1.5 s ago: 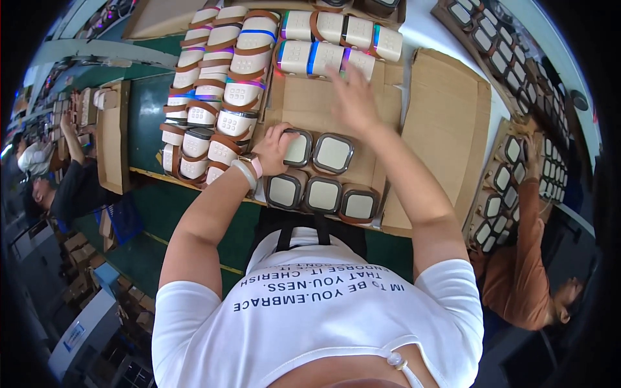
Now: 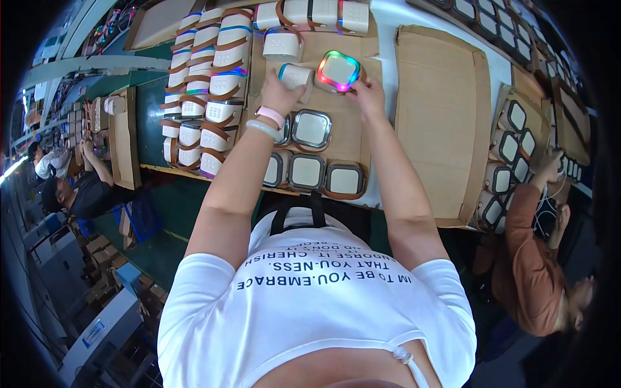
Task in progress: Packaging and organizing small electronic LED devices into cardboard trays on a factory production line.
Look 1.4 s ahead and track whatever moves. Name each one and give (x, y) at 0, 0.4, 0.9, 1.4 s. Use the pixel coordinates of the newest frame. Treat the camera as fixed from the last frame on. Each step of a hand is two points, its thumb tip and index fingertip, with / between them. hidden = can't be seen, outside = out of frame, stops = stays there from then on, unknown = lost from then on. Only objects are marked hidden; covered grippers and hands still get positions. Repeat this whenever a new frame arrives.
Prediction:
cream LED speaker with brown strap: (296, 79) (280, 72) (279, 73) (291, 91)
left hand: (302, 88)/(283, 71) (288, 89)/(287, 68) (280, 75)/(265, 63) (290, 104)/(280, 81)
right hand: (352, 82)/(354, 80) (350, 86)/(352, 63) (333, 97)/(327, 64) (336, 100)/(334, 66)

